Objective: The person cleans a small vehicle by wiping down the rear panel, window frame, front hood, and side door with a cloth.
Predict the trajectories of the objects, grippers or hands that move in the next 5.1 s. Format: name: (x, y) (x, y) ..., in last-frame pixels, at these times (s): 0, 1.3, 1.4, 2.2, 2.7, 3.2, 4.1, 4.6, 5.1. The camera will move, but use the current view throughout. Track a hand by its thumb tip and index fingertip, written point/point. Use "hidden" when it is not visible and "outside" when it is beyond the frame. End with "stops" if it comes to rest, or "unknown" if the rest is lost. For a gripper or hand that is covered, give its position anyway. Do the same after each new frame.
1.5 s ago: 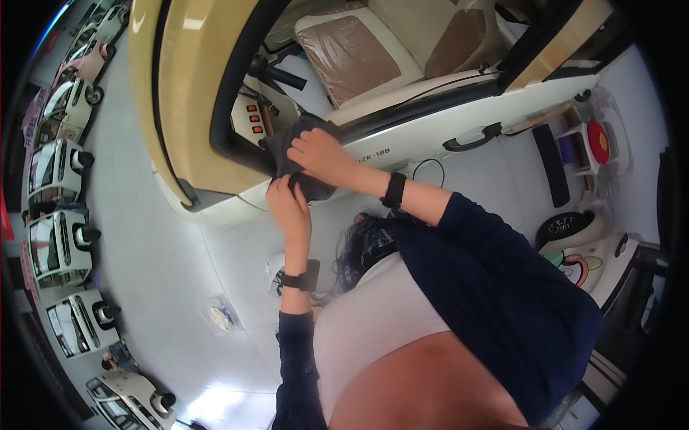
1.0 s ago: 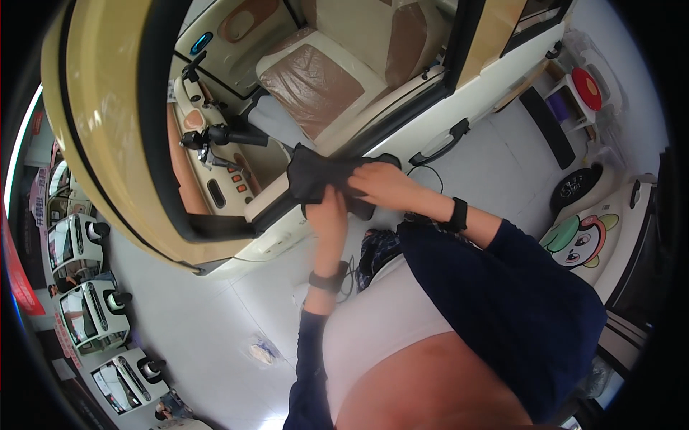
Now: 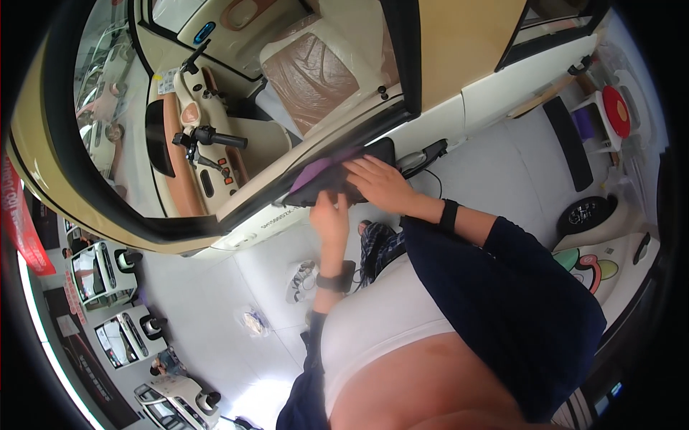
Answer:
purple and dark gray cloth: (334, 176) (294, 203) (298, 202) (296, 205) (291, 198) (274, 205) (271, 200) (256, 198) (240, 197)
left hand: (342, 193)/(331, 190) (299, 218)/(291, 216) (302, 216)/(295, 211) (303, 226)/(294, 211) (308, 218)/(294, 205) (303, 223)/(287, 209) (309, 215)/(292, 198) (294, 209)/(282, 199) (279, 205)/(265, 195)
right hand: (362, 187)/(351, 174) (319, 208)/(298, 199) (328, 204)/(305, 197) (318, 215)/(298, 203) (306, 214)/(290, 201) (294, 227)/(279, 206) (277, 227)/(268, 208) (264, 222)/(258, 208) (251, 224)/(241, 211)

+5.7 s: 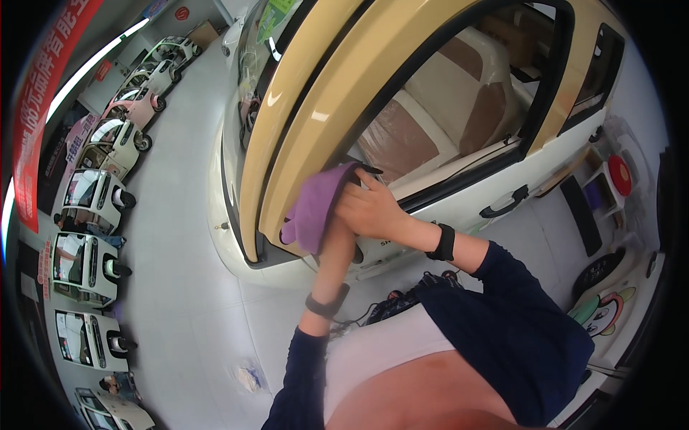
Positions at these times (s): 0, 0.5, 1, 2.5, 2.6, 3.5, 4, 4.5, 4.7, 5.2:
purple and dark gray cloth: (319, 204) (333, 166) (387, 83) (469, 163) (468, 172) (434, 233) (412, 232) (373, 258) (358, 263) (305, 291)
left hand: (347, 220)/(337, 199) (376, 181)/(356, 154) (420, 99)/(400, 59) (474, 164)/(468, 140) (473, 174)/(466, 151) (425, 259)/(420, 241) (417, 279)/(404, 270) (377, 299)/(368, 291) (370, 303)/(363, 294) (296, 322)/(291, 313)
right hand: (342, 215)/(333, 204) (358, 180)/(348, 166) (416, 93)/(412, 72) (467, 167)/(473, 147) (466, 177)/(470, 157) (432, 252)/(433, 221) (403, 248)/(400, 216) (370, 257)/(360, 230) (358, 264)/(344, 237) (326, 302)/(303, 288)

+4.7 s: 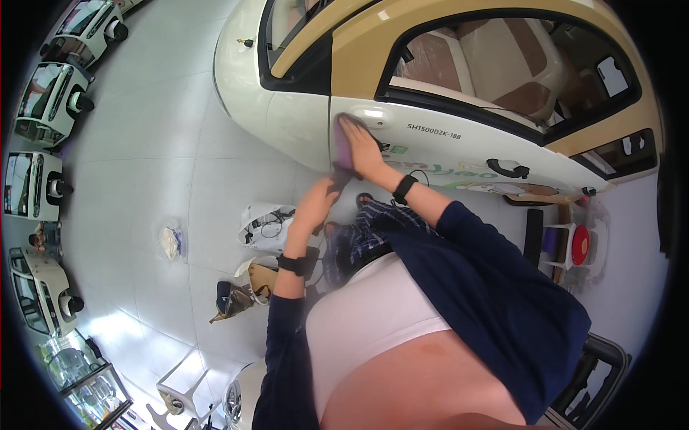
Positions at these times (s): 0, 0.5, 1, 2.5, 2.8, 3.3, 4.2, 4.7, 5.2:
purple and dark gray cloth: (342, 153) (285, 152) (322, 130) (306, 138) (294, 127) (298, 145) (307, 165) (292, 149) (307, 139)
left hand: (337, 196)/(332, 185) (259, 183)/(258, 170) (283, 119)/(281, 102) (293, 153)/(310, 131) (282, 143)/(289, 116) (282, 171)/(301, 154) (288, 176)/(313, 172) (282, 150)/(308, 145) (297, 143)/(327, 125)
right hand: (340, 155)/(342, 122) (302, 171)/(288, 146) (312, 143)/(308, 108) (322, 134)/(338, 112) (313, 108)/(323, 86) (304, 148)/(317, 127) (333, 171)/(350, 163) (307, 167)/(318, 156) (315, 166)/(327, 156)

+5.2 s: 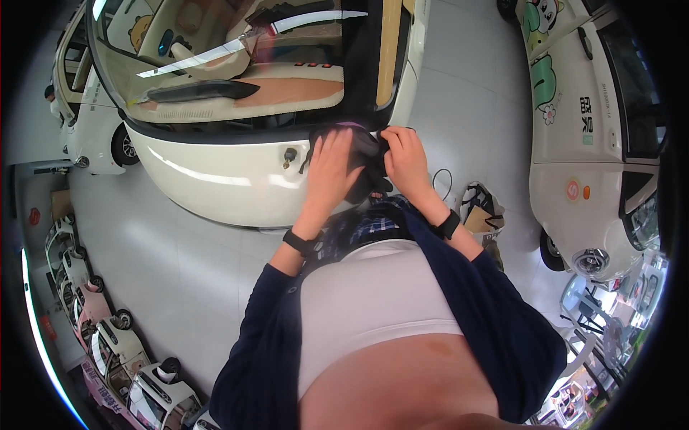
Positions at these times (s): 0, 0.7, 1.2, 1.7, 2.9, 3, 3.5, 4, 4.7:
purple and dark gray cloth: (360, 157) (360, 155) (362, 154) (367, 155) (363, 136) (365, 140) (355, 175) (321, 180) (292, 184)
left hand: (357, 170)/(348, 133) (361, 173)/(347, 137) (365, 178)/(351, 143) (371, 180)/(356, 145) (362, 139)/(340, 111) (368, 149)/(347, 122) (358, 191)/(345, 169) (322, 193)/(301, 171) (286, 178)/(255, 165)
right hand: (391, 152)/(385, 136) (373, 161)/(364, 134) (379, 154)/(364, 132) (381, 153)/(367, 129) (353, 133)/(339, 109) (364, 144)/(349, 120) (358, 192)/(345, 165) (320, 193)/(302, 162) (319, 148)/(334, 122)

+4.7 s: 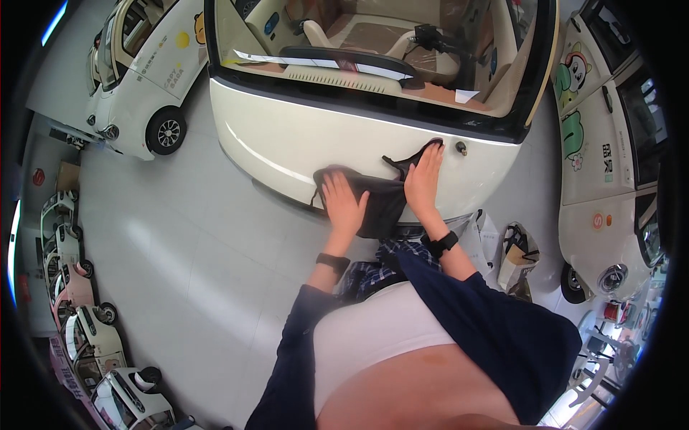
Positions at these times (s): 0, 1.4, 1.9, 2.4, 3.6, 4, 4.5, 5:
purple and dark gray cloth: (377, 199) (323, 168) (347, 169) (425, 205) (339, 169) (322, 180) (305, 169) (303, 161)
left hand: (367, 192)/(338, 173) (309, 173)/(291, 158) (349, 174)/(339, 148) (424, 215)/(427, 191) (336, 193)/(327, 170) (313, 196)/(304, 171) (310, 157)/(311, 129) (305, 158)/(308, 135)
right hand: (411, 167)/(432, 144) (286, 123)/(298, 93) (326, 133)/(319, 112) (440, 171)/(441, 149) (311, 130)/(306, 112) (298, 159)/(293, 143) (335, 165)/(341, 143) (330, 134)/(339, 118)

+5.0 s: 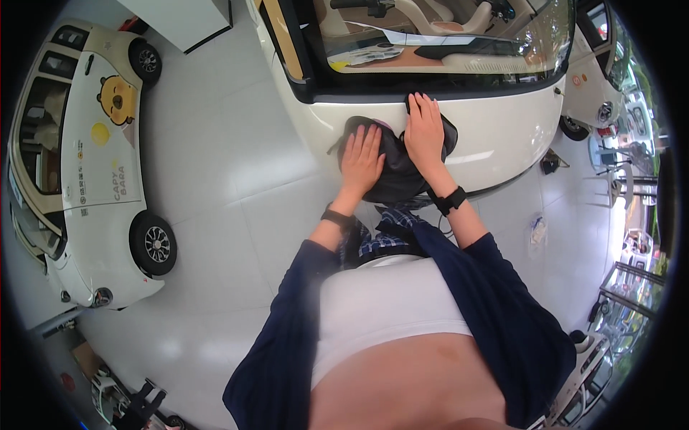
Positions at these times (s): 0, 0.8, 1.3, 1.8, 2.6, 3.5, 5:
purple and dark gray cloth: (394, 159) (373, 156) (380, 149) (382, 141) (330, 95) (327, 53) (387, 175)
left hand: (382, 156)/(377, 131) (361, 140)/(364, 116) (363, 136)/(358, 110) (387, 124)/(383, 101) (321, 76)/(308, 50) (314, 37)/(297, 9) (380, 174)/(382, 148)
right hand: (413, 118)/(414, 98) (386, 131)/(378, 111) (394, 107)/(412, 85) (390, 112)/(408, 89) (322, 82)/(326, 48) (317, 39)/(312, 5) (400, 188)/(419, 158)

